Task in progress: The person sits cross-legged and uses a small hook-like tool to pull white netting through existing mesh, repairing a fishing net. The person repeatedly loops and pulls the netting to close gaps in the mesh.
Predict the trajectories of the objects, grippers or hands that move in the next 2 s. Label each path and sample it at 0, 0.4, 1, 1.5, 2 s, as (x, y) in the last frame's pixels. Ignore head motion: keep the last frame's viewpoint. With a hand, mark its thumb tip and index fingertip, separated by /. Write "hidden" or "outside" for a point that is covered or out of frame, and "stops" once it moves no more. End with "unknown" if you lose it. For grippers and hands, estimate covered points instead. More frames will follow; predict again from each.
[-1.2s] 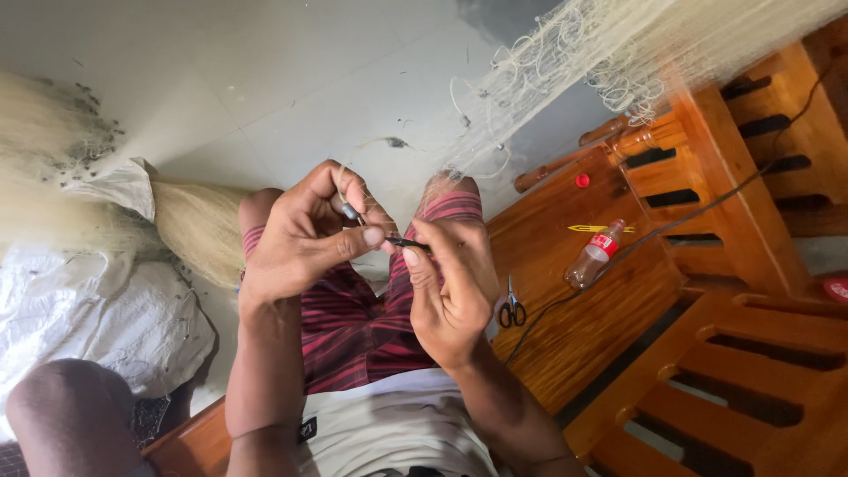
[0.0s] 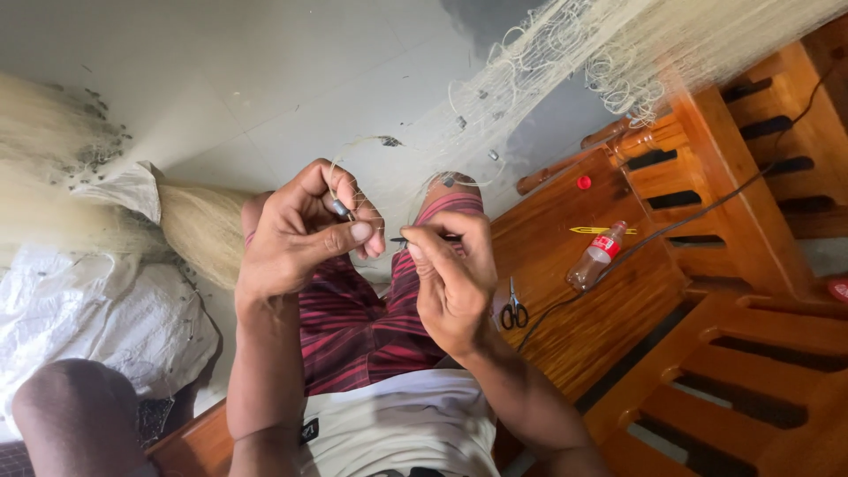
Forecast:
small black netting tool: (403, 240) (398, 247) (422, 271) (445, 293) (416, 247)
white fishing net with weighted edge line: (546, 69) (542, 70) (544, 61) (532, 59) (526, 64)
right hand: (408, 243)/(402, 226) (401, 253)/(412, 232) (366, 377)/(369, 369) (442, 306)/(446, 281) (403, 265)/(399, 238)

